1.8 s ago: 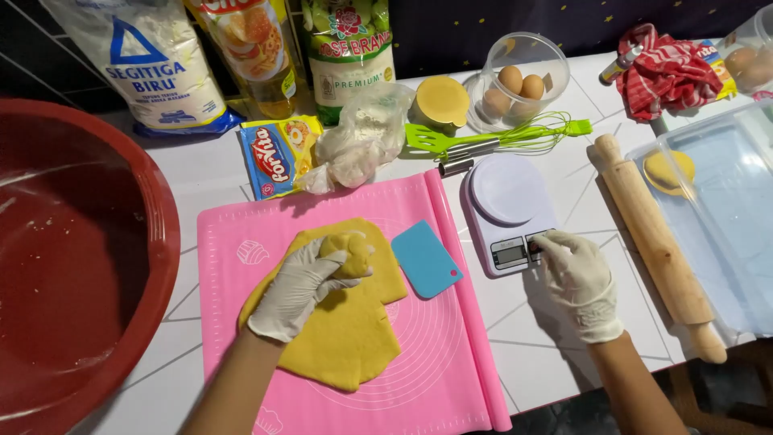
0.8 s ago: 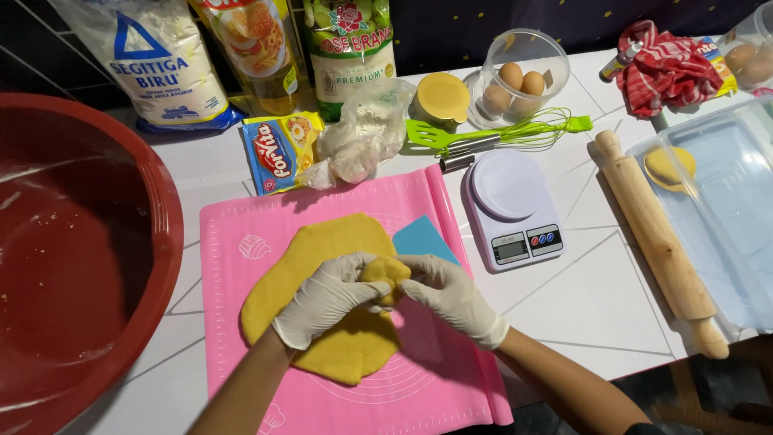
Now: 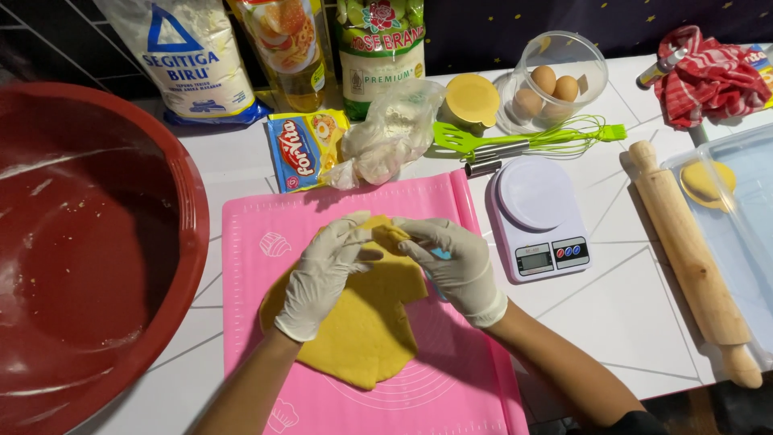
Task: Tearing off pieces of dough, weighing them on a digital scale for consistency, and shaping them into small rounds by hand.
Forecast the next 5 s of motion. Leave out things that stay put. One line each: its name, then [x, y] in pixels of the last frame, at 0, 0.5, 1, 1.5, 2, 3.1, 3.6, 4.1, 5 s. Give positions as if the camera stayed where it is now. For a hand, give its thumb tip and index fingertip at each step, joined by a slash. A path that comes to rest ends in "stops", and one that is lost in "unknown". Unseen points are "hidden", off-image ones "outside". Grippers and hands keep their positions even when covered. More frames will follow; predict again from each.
round portion of yellow dough: [385, 236] [389, 253] [466, 211] [538, 196] stops
blue plastic dough scraper: [441, 253] [441, 253] [441, 253] [441, 253] [456, 258] [445, 259] [448, 257] [415, 300] [404, 287]
left hand: [363, 240]/[364, 218] [389, 255]/[382, 217] [371, 242]/[379, 235] [364, 234]/[379, 235] [371, 268]/[368, 268] [377, 273]/[375, 248] [389, 300]/[395, 249] [393, 300]/[398, 257] [391, 300]/[397, 259]
right hand: [394, 241]/[394, 221] [394, 257]/[390, 243] [469, 207]/[472, 189] [550, 187]/[563, 174] [447, 290]/[447, 287] [509, 221]/[520, 196] [451, 270]/[466, 247] [422, 310]/[424, 282] [420, 323]/[419, 289]

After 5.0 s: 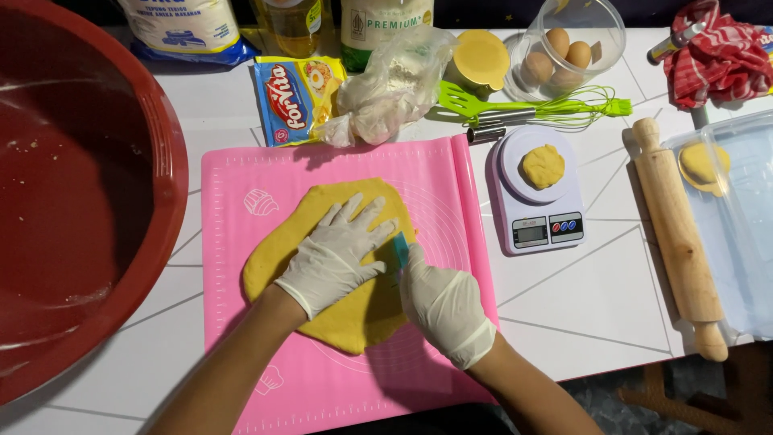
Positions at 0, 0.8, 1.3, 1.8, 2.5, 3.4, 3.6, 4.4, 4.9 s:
blue plastic dough scraper: [401, 254] [409, 237] [392, 241] [398, 244] [441, 192] [445, 190] [445, 190] [420, 270] [411, 263]
small square scrap of yellow dough: hidden [408, 254] [408, 254] [408, 254] [408, 254] [407, 238] [406, 251] hidden hidden
left hand: [386, 267]/[394, 225] [375, 253]/[384, 215] [375, 257]/[384, 217] [374, 254]/[383, 218] [383, 242]/[382, 206] [384, 245]/[384, 214] [391, 242]/[392, 213] [383, 270]/[384, 212] [382, 268]/[384, 212]
right hand: [415, 291]/[417, 257] [441, 232]/[435, 229] [428, 229]/[409, 233] [433, 234]/[415, 236] [430, 230]/[424, 206] [418, 239]/[417, 237] [409, 257]/[410, 247] [432, 285]/[434, 266] [423, 279]/[420, 259]

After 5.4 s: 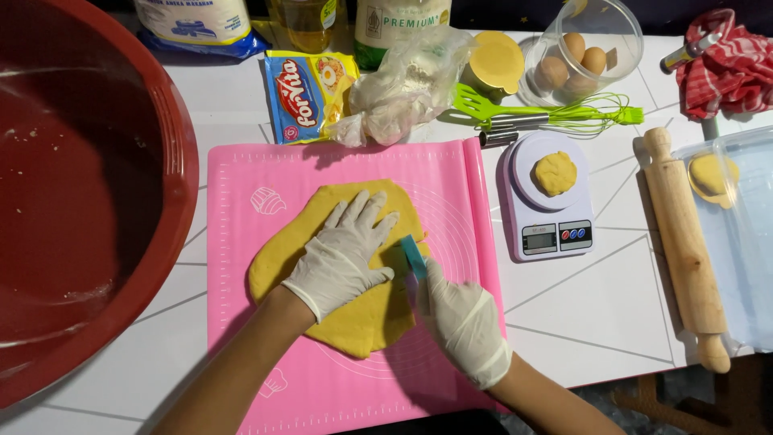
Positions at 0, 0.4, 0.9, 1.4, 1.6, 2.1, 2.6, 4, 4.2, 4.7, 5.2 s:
round portion of yellow dough: [554, 173] [554, 173] [554, 173] [554, 173] [554, 173] [554, 173] [560, 173] [423, 188] [389, 200] [343, 195] [349, 182]
blue plastic dough scraper: [414, 261] [446, 280] [462, 193] stops
small square scrap of yellow dough: hidden [416, 256] [416, 256] [418, 256] [421, 249] [565, 167] hidden hidden hidden hidden hidden
left hand: [390, 273]/[394, 216] [388, 266]/[394, 215] [391, 251]/[386, 207] [386, 251]/[383, 206] [387, 248]/[383, 203] [389, 244]/[385, 199] [392, 239]/[388, 190] [371, 139]/[417, 159] [386, 145]/[406, 166] [324, 141]/[342, 179] [336, 132]/[359, 129]
right hand: [422, 278]/[428, 261] [458, 285]/[466, 267] [452, 227]/[469, 177] [420, 272]/[415, 241] [434, 257]/[427, 244] [562, 176]/[574, 163] [551, 183]/[578, 171] [420, 189]/[406, 151] [395, 204]/[409, 131] [470, 147]/[440, 131] [471, 146]/[445, 134]

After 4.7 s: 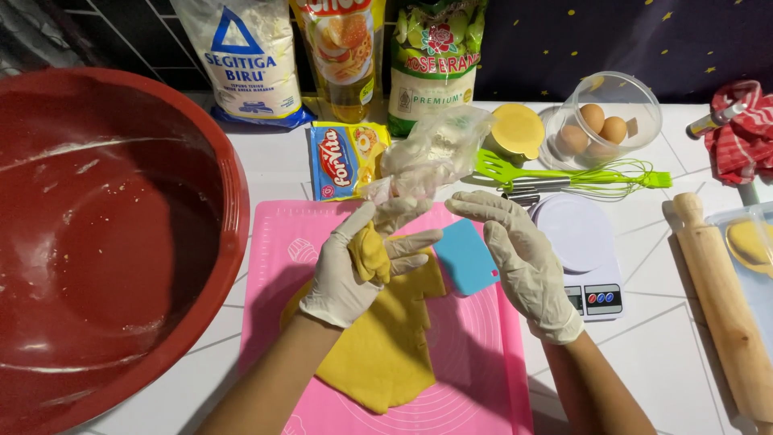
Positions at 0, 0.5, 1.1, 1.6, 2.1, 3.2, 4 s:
round portion of yellow dough: [370, 251] [375, 239] [360, 244] [367, 246] [368, 244] [408, 244] [437, 266]
left hand: [356, 203]/[369, 237] [367, 197]/[387, 194] [334, 197]/[378, 208] [344, 203]/[387, 219] [353, 203]/[372, 210] [393, 220]/[399, 213] [447, 259]/[450, 234]
right hand: [483, 219]/[457, 203] [484, 218]/[462, 205] [483, 218]/[458, 209] [478, 221]/[456, 210] [465, 226]/[449, 214] [410, 301]/[426, 218] [413, 290]/[416, 235]

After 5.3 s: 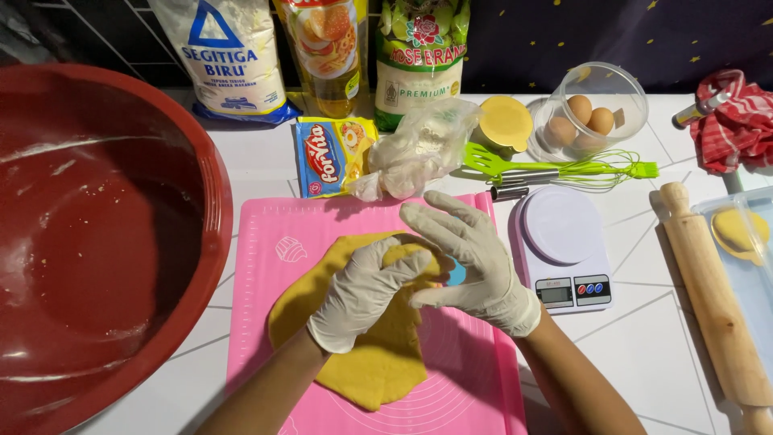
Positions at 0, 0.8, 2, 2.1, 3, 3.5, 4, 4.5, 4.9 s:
round portion of yellow dough: [413, 260] [415, 256] [392, 234] [393, 230] [407, 241] [407, 260] [423, 252] stops
left hand: [437, 256]/[440, 250] [446, 275]/[449, 254] [355, 189]/[412, 191] [347, 193]/[412, 195] [383, 217]/[400, 249] [412, 251]/[395, 191] [434, 258]/[436, 239] [435, 260]/[435, 248] [439, 269]/[443, 255]
right hand: [409, 309]/[402, 224] [420, 276]/[410, 230] [432, 277]/[409, 206] [395, 291]/[378, 236] [398, 297]/[383, 241] [413, 266]/[417, 231] [419, 256]/[416, 225] [418, 267]/[425, 221] [422, 261]/[423, 232]

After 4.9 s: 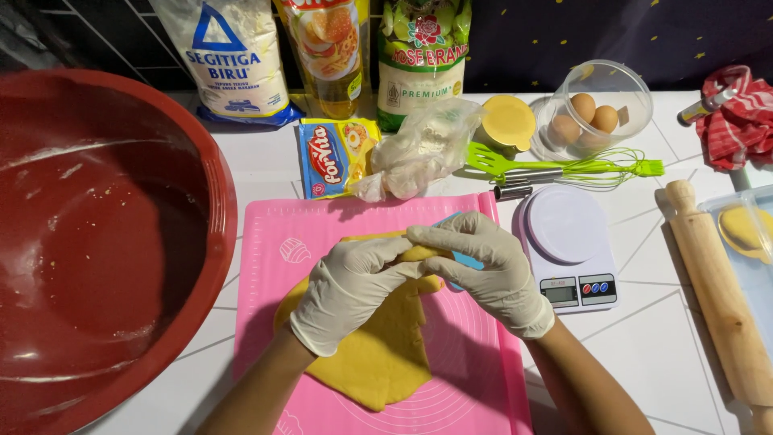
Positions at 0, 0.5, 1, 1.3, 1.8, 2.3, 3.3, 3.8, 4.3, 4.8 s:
round portion of yellow dough: [422, 253] [425, 255] [418, 253] [418, 245] [423, 250] [422, 262] [420, 247] [415, 248] [408, 244] [382, 257]
left hand: [441, 269]/[445, 255] [427, 251]/[426, 240] [419, 237]/[422, 231] [422, 240]/[425, 229] [434, 251]/[443, 234] [429, 266]/[430, 248] [434, 251]/[429, 234] [440, 256]/[431, 227] [398, 205]/[417, 209] [371, 194]/[401, 204]
right hand: [423, 261]/[424, 232] [440, 242]/[426, 210] [426, 259]/[426, 229] [433, 246]/[440, 211] [419, 255]/[424, 237] [432, 249]/[432, 249] [422, 255]/[432, 214] [419, 254]/[411, 218] [417, 244]/[422, 217] [377, 312]/[377, 235]

